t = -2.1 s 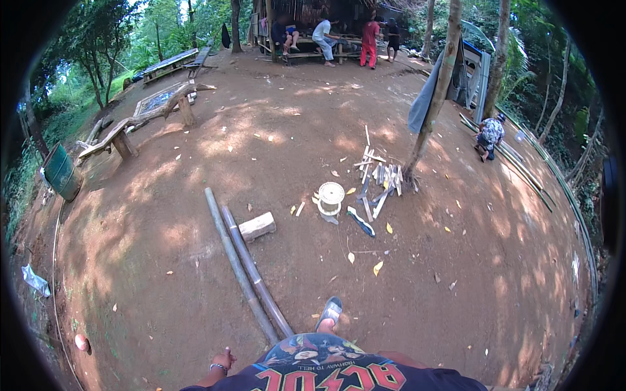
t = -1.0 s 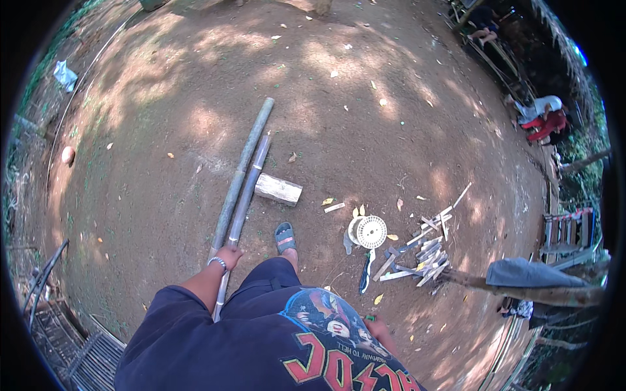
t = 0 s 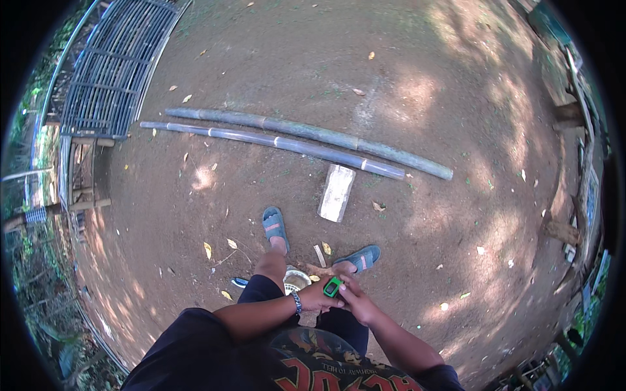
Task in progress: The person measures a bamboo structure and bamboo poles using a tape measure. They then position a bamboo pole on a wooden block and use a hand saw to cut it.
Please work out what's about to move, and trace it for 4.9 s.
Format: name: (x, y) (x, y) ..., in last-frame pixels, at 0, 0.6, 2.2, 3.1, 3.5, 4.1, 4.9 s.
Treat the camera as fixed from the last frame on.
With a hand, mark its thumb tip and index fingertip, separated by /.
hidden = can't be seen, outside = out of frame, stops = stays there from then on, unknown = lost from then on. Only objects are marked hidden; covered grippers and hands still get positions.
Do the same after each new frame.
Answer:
thick green bamboo pole: (315, 134) (307, 125) (312, 175) (325, 180) (328, 178) (329, 175) (330, 169)
green tape measure: (333, 286) (294, 226) (302, 260) (297, 261) (295, 259) (293, 259) (293, 253)
left hand: (339, 306)/(341, 280) (300, 239)/(296, 216) (300, 270)/(309, 249) (297, 275)/(305, 253) (295, 273)/(303, 251) (294, 272)/(300, 251) (295, 266)/(296, 244)
right hand: (339, 288)/(339, 277) (354, 156)/(356, 145) (364, 210)/(364, 192) (384, 224)/(386, 209) (380, 223)/(384, 205) (372, 219)/(378, 201) (299, 240)/(303, 240)

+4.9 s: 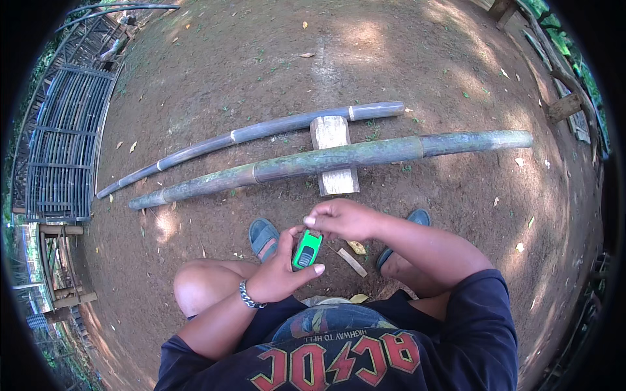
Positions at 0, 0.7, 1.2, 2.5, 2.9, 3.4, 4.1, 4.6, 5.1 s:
green tape measure: (307, 249) (311, 266) (285, 269) (310, 237) (358, 185) (360, 177) (351, 160) (348, 155) (325, 161)
left hand: (320, 270)/(304, 230) (317, 285)/(314, 240) (286, 285)/(297, 250) (297, 254)/(303, 225) (347, 203)/(353, 182) (357, 192)/(361, 174) (347, 175)/(355, 158) (344, 166)/(354, 151) (327, 171)/(332, 156)
right hand: (307, 219)/(314, 223) (442, 145)/(444, 141) (500, 125)/(499, 120) (504, 157)/(501, 159) (501, 147)/(496, 146) (494, 142)/(489, 144) (491, 138)/(487, 140) (490, 138)/(488, 141) (482, 146)/(482, 149)

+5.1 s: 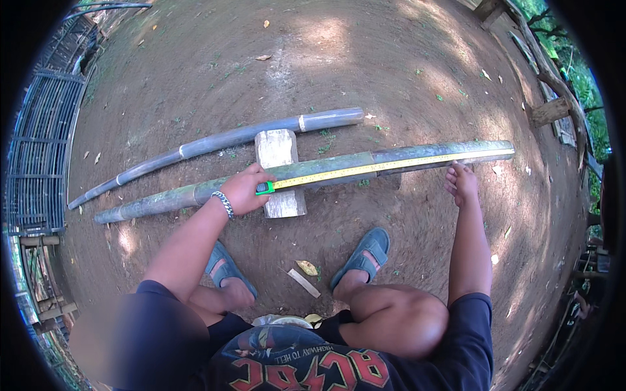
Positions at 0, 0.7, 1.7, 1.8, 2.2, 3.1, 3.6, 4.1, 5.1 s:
green tape measure: (264, 188) (263, 183) (245, 163) (245, 163) (244, 157) (256, 179) hidden hidden (270, 155)
left hand: (266, 198)/(272, 181) (257, 191)/(261, 177) (249, 172)/(252, 153) (248, 172)/(251, 152) (248, 168)/(250, 147) (257, 186)/(259, 168) (266, 179)/(266, 175) (266, 186)/(275, 143) (263, 347)/(261, 360)
right hand: (453, 162)/(453, 165) (401, 260)/(407, 259) (280, 376)/(282, 377) (267, 365)/(268, 366) (260, 352)/(259, 352) (420, 276)/(424, 272) (283, 194)/(272, 180) (276, 186)/(272, 169) (280, 168)/(272, 142)

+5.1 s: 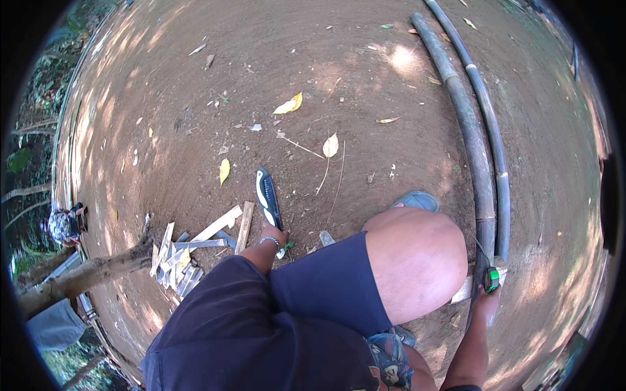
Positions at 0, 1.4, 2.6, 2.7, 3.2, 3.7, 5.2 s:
black and white folding saw: (268, 199) (426, 270) (468, 307) (468, 307) (428, 287) (439, 321) (506, 331)
left hand: (286, 232)/(263, 225) (427, 240)/(430, 244) (481, 276)/(491, 287) (479, 277)/(484, 282) (477, 281)/(478, 280) (490, 289)/(490, 288) (476, 292)/(478, 286)
right hand: (482, 287)/(500, 283) (475, 285)/(487, 283) (460, 290)/(475, 294) (429, 290)/(443, 289) (398, 281)/(410, 281) (412, 328)/(418, 323) (480, 296)/(482, 299)

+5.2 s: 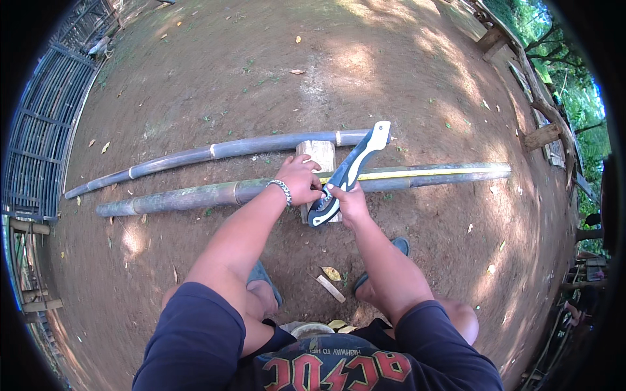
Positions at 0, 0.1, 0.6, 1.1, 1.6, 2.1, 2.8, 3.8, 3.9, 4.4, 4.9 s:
green tape measure: (315, 181) (315, 182) (314, 191) (316, 184) (320, 182) (330, 180) (331, 181) hidden hidden hidden (326, 181)
black and white folding saw: (349, 173) (346, 172) (345, 177) (353, 191) (342, 211) (347, 219) (347, 216) (328, 198) (329, 197) (329, 188) (352, 155)
left hand: (319, 197)/(316, 190) (317, 196)/(316, 189) (315, 201)/(316, 197) (311, 196)/(317, 192) (318, 190)/(319, 187) (324, 188)/(323, 184) (325, 193)/(329, 188) (331, 194)/(327, 191) (332, 193)/(327, 190) (332, 185)/(327, 185) (327, 186)/(322, 187)
right hand: (328, 187)/(335, 179) (324, 187)/(331, 179) (336, 185)/(339, 184) (349, 201)/(356, 190) (354, 196)/(369, 176) (364, 197)/(384, 170) (363, 182)/(385, 161) (348, 160)/(370, 141) (350, 160)/(372, 141) (351, 154)/(370, 138) (357, 162)/(375, 133)

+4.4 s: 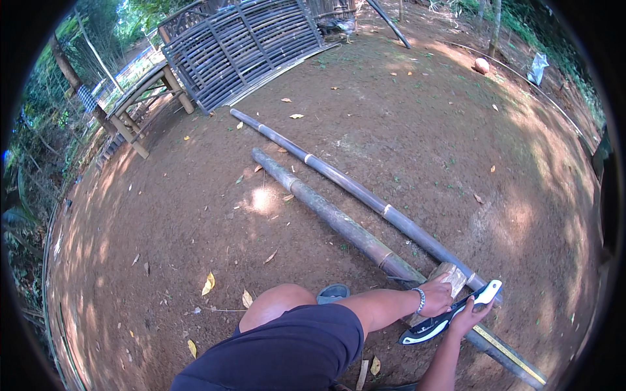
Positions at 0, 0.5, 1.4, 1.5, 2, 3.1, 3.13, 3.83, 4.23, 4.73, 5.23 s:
black and white folding saw: (452, 314) (479, 308) (482, 335) (481, 338) (475, 347) hidden hidden (455, 380) (453, 374) (450, 372) (451, 368)
left hand: (446, 310)/(443, 307) (444, 309)/(439, 306) (438, 310)/(433, 307) (438, 310)/(433, 306) (438, 309)/(435, 305) (431, 302)/(444, 298) stops
right hand: (474, 299)/(493, 297) (474, 308)/(500, 297) (477, 364)/(491, 338) (480, 365)/(490, 339) (481, 370)/(484, 345) unknown

